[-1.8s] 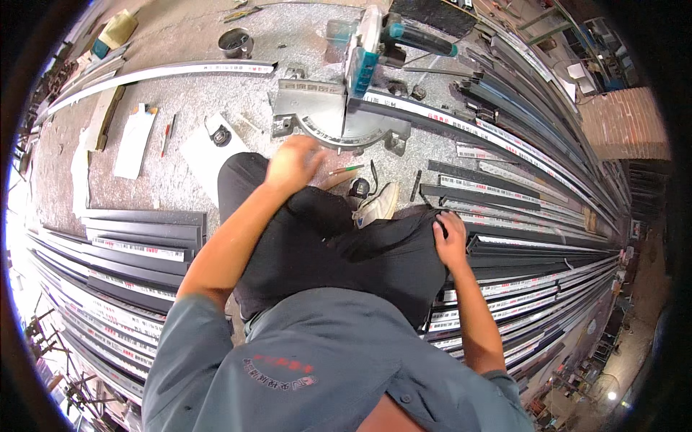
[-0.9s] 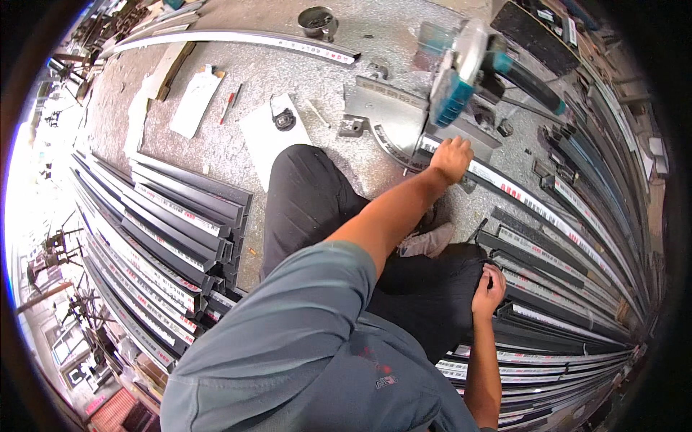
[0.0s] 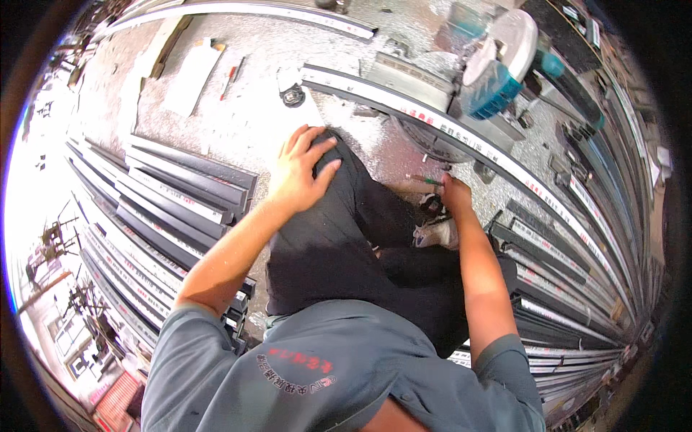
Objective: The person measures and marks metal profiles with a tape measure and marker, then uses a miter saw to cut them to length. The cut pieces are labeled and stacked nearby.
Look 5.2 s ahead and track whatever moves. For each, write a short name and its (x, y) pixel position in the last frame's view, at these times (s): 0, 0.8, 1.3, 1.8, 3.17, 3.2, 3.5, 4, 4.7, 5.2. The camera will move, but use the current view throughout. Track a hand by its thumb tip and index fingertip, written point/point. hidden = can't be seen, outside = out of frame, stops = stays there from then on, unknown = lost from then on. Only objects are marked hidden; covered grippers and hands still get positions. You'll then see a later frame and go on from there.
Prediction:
long metal profile with printed film: (481, 148) (481, 148) (481, 148) (481, 148) (481, 148) (481, 148) (481, 148) (481, 148) (555, 197) (549, 198)
black and silver tape measure: (431, 204) (433, 198) (440, 199) (446, 199) (460, 155) (459, 155) (463, 155) (510, 161) (517, 172) (517, 175)
green pen: (426, 180) (437, 191) (444, 198) (456, 209) (460, 167) (458, 168) (463, 163) (517, 168) (518, 174) (518, 177)
left hand: (334, 162)/(331, 140) (344, 161)/(337, 150) (403, 179)/(398, 157) (439, 196)/(433, 175) (439, 144)/(429, 125) (448, 154)/(439, 136) (430, 149)/(423, 124) (315, 70)/(308, 69) (454, 150)/(484, 133) (395, 118)/(427, 96)
right hand: (441, 189)/(443, 179) (433, 192)/(451, 187) (449, 188)/(462, 184) (438, 191)/(470, 185) (446, 153)/(483, 147) (439, 154)/(476, 147) (445, 148)/(481, 146) (501, 153)/(528, 162) (506, 164)/(530, 169) (505, 166)/(529, 170)

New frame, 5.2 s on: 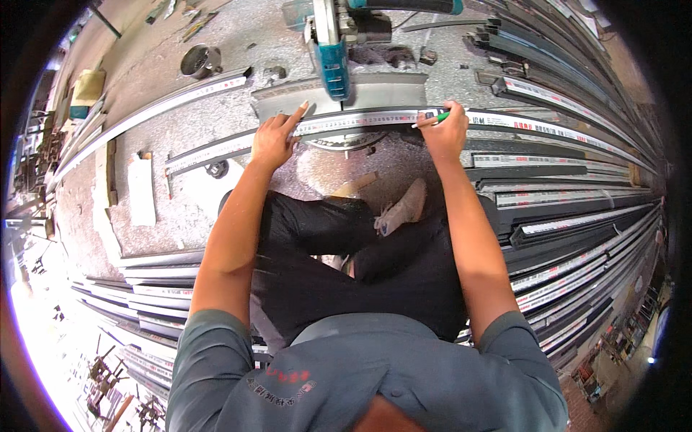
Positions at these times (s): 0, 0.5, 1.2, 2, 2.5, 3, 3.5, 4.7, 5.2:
long metal profile with printed film: (467, 120) (468, 117) (475, 120) (468, 119) (468, 119) (468, 119) (468, 119) (453, 110) (444, 88)
black and silver tape measure: (435, 117) (439, 117) (449, 121) (449, 121) (449, 121) (449, 121) (449, 121) (387, 170) (387, 176)
green pen: (434, 119) (422, 121) (422, 110) (403, 102) (401, 103) (401, 103) (400, 102) hidden hidden
left hand: (295, 140)/(306, 105) (392, 148)/(403, 113) (335, 132)/(365, 115) (345, 130)/(365, 114) (345, 129)/(365, 114) (345, 129)/(365, 114) (346, 128)/(365, 114) (304, 130)/(269, 90) (284, 108)/(265, 89)
right hand: (420, 115)/(446, 103) (410, 112)/(430, 100) (400, 100)/(399, 87) (383, 109)/(381, 107) (380, 112)/(379, 109) (380, 112)/(379, 109) (380, 112)/(379, 108) (366, 183)/(377, 158) (399, 131)/(407, 116)

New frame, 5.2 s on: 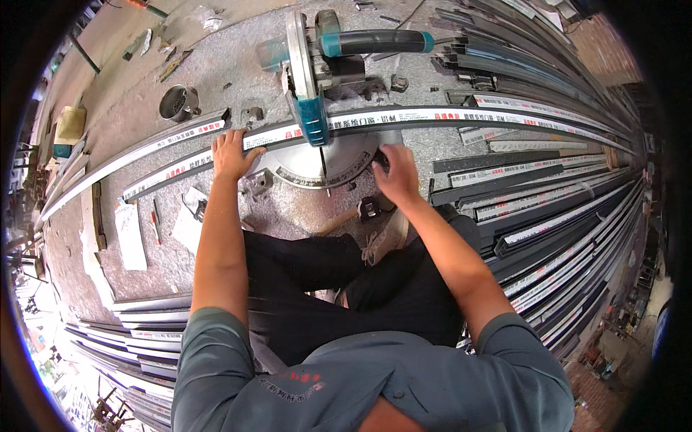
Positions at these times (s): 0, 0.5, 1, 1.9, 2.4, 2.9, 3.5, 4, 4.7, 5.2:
long metal profile with printed film: (416, 117) (386, 118) (396, 118) (413, 120) (420, 120) (415, 120) (417, 117) (418, 117) (420, 115) (474, 119)
teal and silver miter saw: (308, 84) (308, 84) (308, 84) (329, 86) (324, 95) (325, 94) (320, 98) (321, 96) (322, 96) (319, 117)
right hand: (376, 164)/(383, 148) (346, 144)/(378, 95) (329, 131)/(349, 52) (337, 71)/(397, 66) (334, 84)/(397, 79) (337, 83)/(395, 76) (330, 82)/(395, 79) (332, 82)/(393, 78) (333, 89)/(393, 80) (321, 143)/(373, 133)

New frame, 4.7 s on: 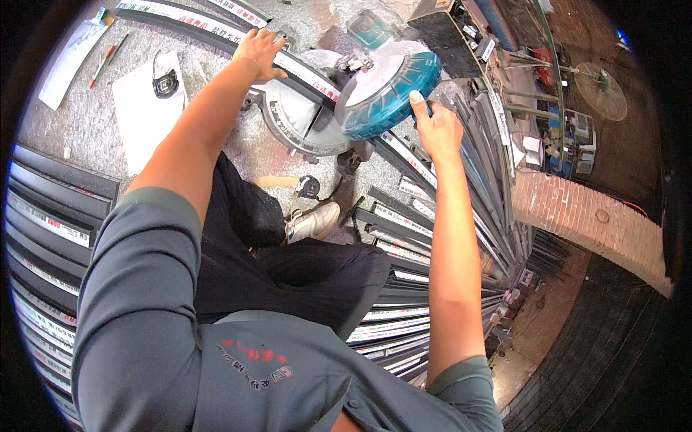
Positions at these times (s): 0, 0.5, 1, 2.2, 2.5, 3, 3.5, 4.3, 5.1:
long metal profile with printed film: (398, 149) (432, 179) (421, 170) (441, 193) stops
short metal profile piece with printed film: hidden hidden hidden (229, 48) (212, 32) hidden hidden (259, 150) (275, 214)
black marker: (353, 210) (353, 210) (353, 210) (353, 210) (353, 210) (343, 197) (333, 184) (338, 177) (343, 173)
teal and silver miter saw: (389, 91) (372, 99) (355, 101) (396, 74) (395, 73) (390, 77) stops
left hand: (283, 72)/(281, 39) (276, 74)/(273, 40) (267, 71)/(263, 38) (246, 62)/(270, 41) (212, 47)/(240, 20) unknown
right hand: (408, 96)/(428, 122) (365, 118)/(387, 140) (319, 145)/(347, 150) (441, 62)/(441, 83) (430, 63)/(441, 85) (368, 175)/(377, 171) (319, 197)/(324, 194) (328, 182)/(327, 183) (329, 181)/(328, 180)

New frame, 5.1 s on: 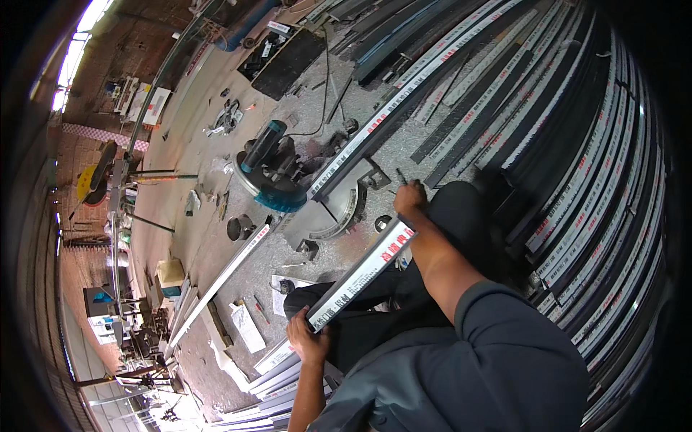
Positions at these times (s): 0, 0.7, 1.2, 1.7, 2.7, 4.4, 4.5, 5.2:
short metal profile piece with printed film: (359, 276) (381, 279) (359, 301) (339, 317) (350, 311) (327, 323) (327, 323) (294, 310)
black marker: (402, 178) (535, 152) (369, 279) (362, 292) (461, 236) (389, 268) (387, 269) (368, 284)
left hand: (324, 329)/(307, 310) (368, 303)/(356, 281) (366, 304)/(355, 292) (353, 313)/(360, 315) (330, 315)/(349, 322) (373, 308)/(373, 301) (369, 309)/(369, 301) (324, 335)/(300, 322)
right hand: (403, 195)/(405, 193) (534, 152)/(536, 142) (383, 254)/(390, 249) (355, 285)/(364, 290) (446, 241)/(444, 237) (383, 268)/(389, 269) (383, 264)/(388, 265) (359, 298)/(343, 284)

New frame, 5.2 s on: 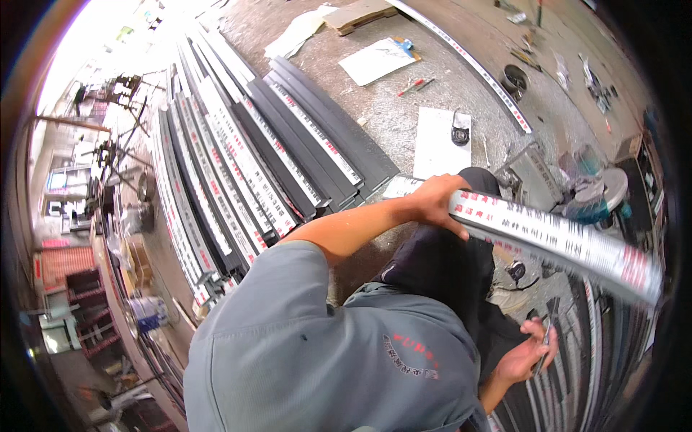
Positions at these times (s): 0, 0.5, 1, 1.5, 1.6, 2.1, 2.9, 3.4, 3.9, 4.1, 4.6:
long metal profile with printed film: (592, 324) (592, 324) (592, 324) (592, 324) (592, 324) (592, 324) (611, 298) (587, 283) stops
short metal profile piece with printed film: (514, 225) (267, 123) (236, 164) hidden hidden hidden hidden hidden hidden hidden hidden
black marker: (543, 343) (552, 307) (540, 304) (510, 289) (510, 284) (539, 250) hidden hidden (537, 267) stops
left hand: (460, 236)/(465, 191) (281, 136)/(271, 148) (258, 171)/(236, 164) (381, 163)/(382, 153) (418, 177)/(420, 169) (527, 256)/(540, 247) (566, 249)/(568, 247) (526, 223)/(536, 220) (482, 158)/(476, 143) (473, 190)/(467, 159) (480, 195)/(475, 160)
right hand: (544, 349)/(552, 327) (552, 309)/(554, 290) (539, 297)/(540, 282) (507, 285)/(516, 284) (509, 279)/(518, 281) (529, 337)/(540, 336) (527, 342)/(529, 338) (527, 345)/(530, 341) (532, 316)/(533, 316) (528, 287)/(531, 285) (500, 267)/(514, 260)

